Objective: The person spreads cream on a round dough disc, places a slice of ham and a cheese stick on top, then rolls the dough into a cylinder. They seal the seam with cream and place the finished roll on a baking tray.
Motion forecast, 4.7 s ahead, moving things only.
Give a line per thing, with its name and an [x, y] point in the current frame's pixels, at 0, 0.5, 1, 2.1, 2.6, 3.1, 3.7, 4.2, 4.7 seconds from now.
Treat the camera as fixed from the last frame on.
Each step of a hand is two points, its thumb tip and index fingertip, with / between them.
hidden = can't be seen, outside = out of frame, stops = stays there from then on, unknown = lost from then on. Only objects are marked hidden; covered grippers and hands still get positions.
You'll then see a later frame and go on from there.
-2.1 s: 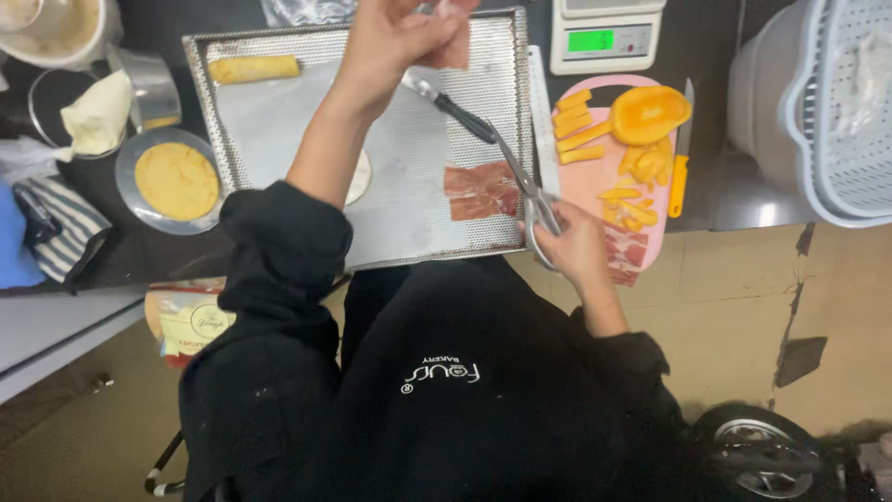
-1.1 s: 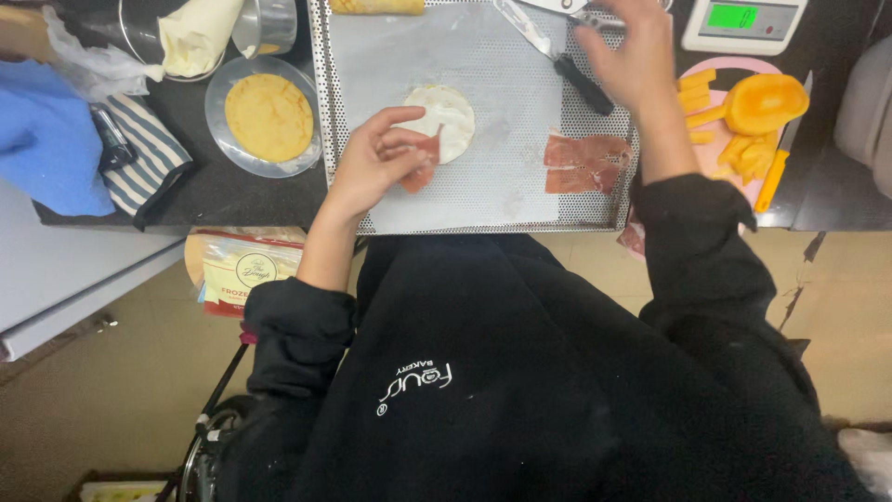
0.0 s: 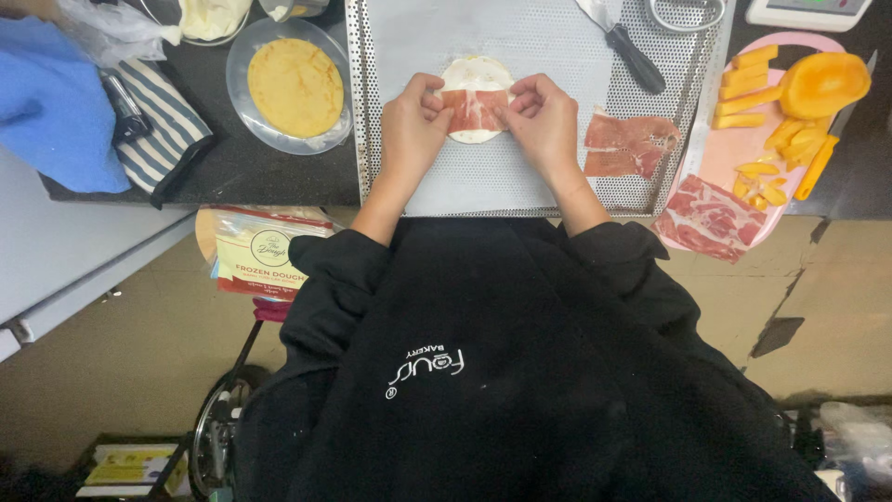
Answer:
left hand: [449, 110]/[440, 85] [448, 118]/[451, 102] [471, 152]/[473, 109] [473, 138]/[476, 104] [594, 157]/[605, 135] [698, 120]/[700, 113] [726, 98]/[728, 84] [732, 72]/[745, 57] [733, 75]/[770, 40]
right hand: [498, 108]/[512, 94] [504, 116]/[514, 108] [492, 156]/[491, 110] [540, 145]/[551, 149] [745, 155]/[754, 138] [783, 99]/[783, 88] [774, 117]/[790, 102] [782, 56]/[774, 44] [767, 59]/[778, 46]

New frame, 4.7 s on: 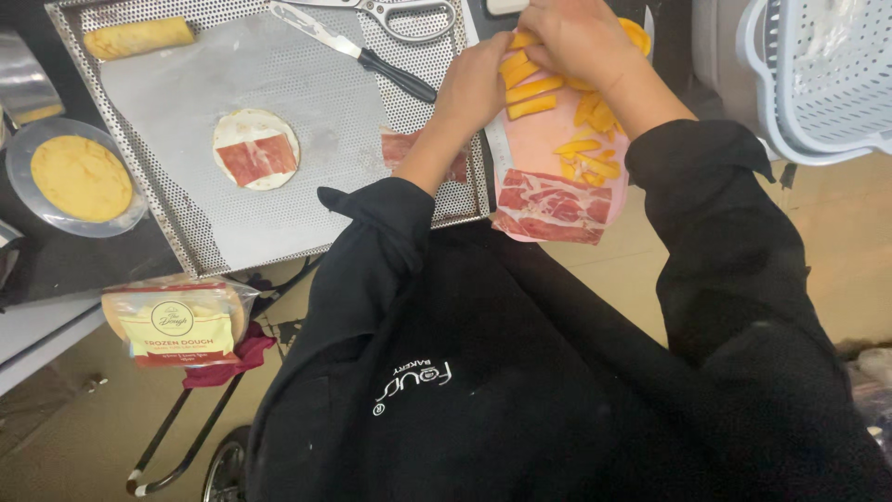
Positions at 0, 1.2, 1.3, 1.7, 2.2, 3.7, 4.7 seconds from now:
short yellow-orange stick: [523, 39] [557, 13] [560, 10] [598, 46] [613, 71] [294, 155] [290, 155]
short yellow-orange stick: [514, 61] [523, 57] [524, 55] [526, 58] [528, 62] [248, 165] [248, 166]
left hand: [499, 66]/[516, 26] [503, 70]/[518, 40] [508, 70]/[527, 39] [524, 57]/[538, 43] [534, 69]/[525, 55] [256, 172]/[242, 156] [257, 172]/[247, 151]

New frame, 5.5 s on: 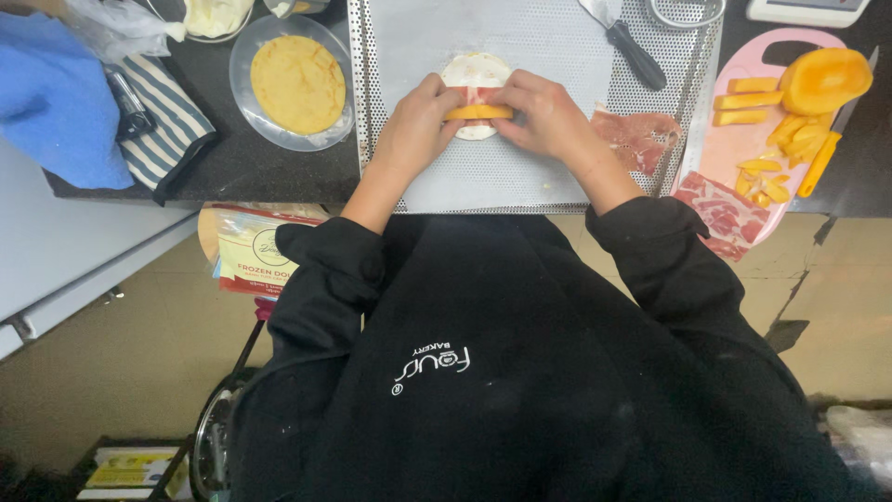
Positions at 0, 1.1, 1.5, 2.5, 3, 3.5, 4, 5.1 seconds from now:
left hand: [466, 123]/[460, 106] [403, 158]/[404, 149] [415, 165]/[427, 131] [464, 136]/[459, 129] [467, 136]/[464, 118] [466, 130]/[469, 111] [470, 129]/[471, 101] [472, 121]/[475, 100]
right hand: [498, 124]/[486, 98] [552, 166]/[549, 157] [538, 171]/[534, 155] [489, 136]/[494, 123] [492, 131]/[493, 122] [490, 128]/[495, 119] [489, 126]/[495, 119] [487, 120]/[485, 100]

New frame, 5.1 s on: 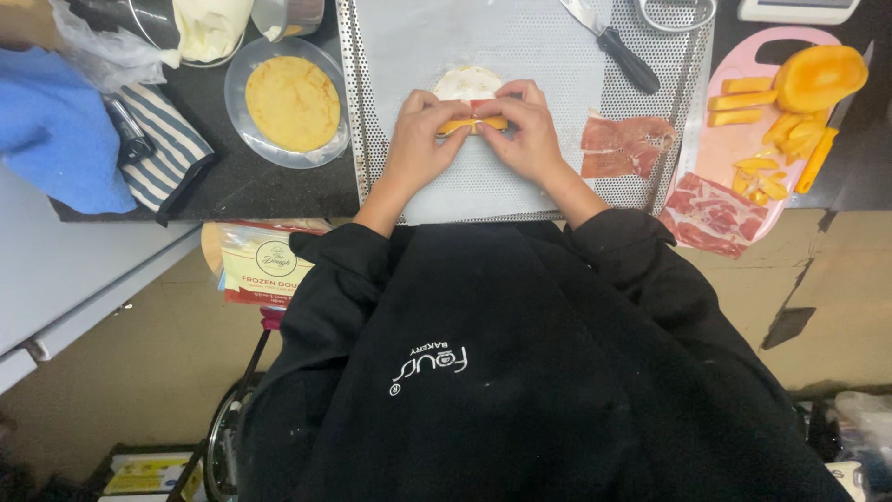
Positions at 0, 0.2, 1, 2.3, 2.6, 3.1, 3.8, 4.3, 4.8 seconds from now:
right hand: [481, 129]/[479, 111] [479, 127]/[478, 109] [489, 138]/[489, 116] [480, 132]/[483, 113] [482, 137]/[481, 115] [483, 129]/[481, 104] [483, 122]/[488, 95] [482, 126]/[481, 105] [482, 126]/[479, 107]

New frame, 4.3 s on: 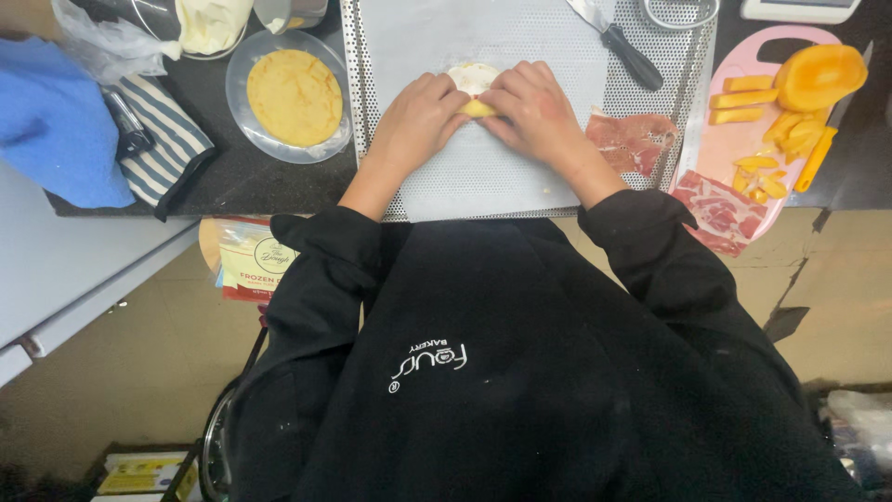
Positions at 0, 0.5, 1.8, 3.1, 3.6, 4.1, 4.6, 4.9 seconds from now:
left hand: [467, 121]/[465, 104] [462, 125]/[461, 108] [460, 123]/[459, 103] [466, 114]/[461, 95] [457, 117]/[457, 93] [457, 120]/[463, 94] [459, 97]/[459, 83] [464, 98]/[463, 76]
right hand: [485, 122]/[484, 101] [485, 122]/[482, 103] [489, 117]/[487, 98] [485, 111]/[482, 91] [489, 112]/[487, 88] [492, 111]/[490, 92] [491, 102]/[489, 75] [489, 100]/[491, 77]

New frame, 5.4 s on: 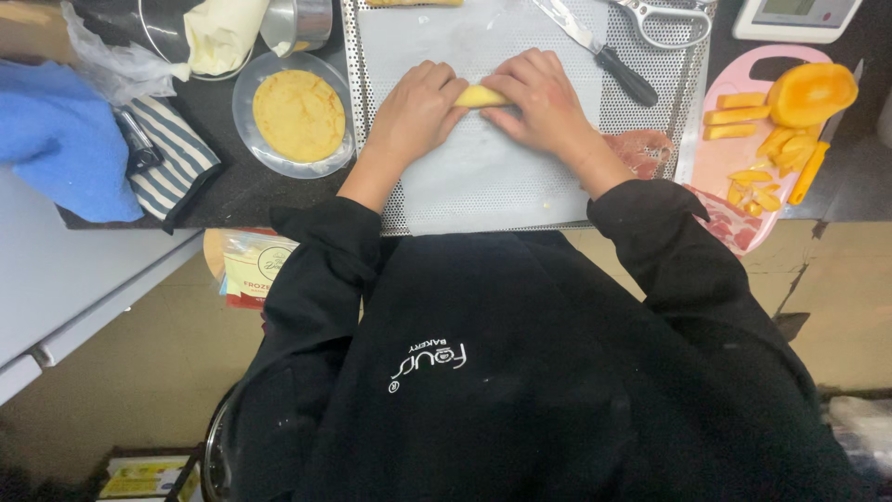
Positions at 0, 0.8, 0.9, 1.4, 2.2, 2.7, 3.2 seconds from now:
cream-covered round dough disc: [478, 96] [480, 97] [479, 98] [470, 97] [503, 125] [552, 216] [556, 240]
left hand: [464, 114]/[463, 91] [458, 118]/[466, 84] [462, 114]/[471, 81] [454, 132]/[453, 116] [518, 139]/[498, 110] [543, 220]/[541, 187] [554, 251]/[556, 222]
right hand: [488, 115]/[486, 82] [487, 113]/[482, 75] [485, 110]/[479, 77] [476, 112]/[468, 87] [494, 140]/[518, 104] [531, 205]/[541, 174] [534, 216]/[549, 190]

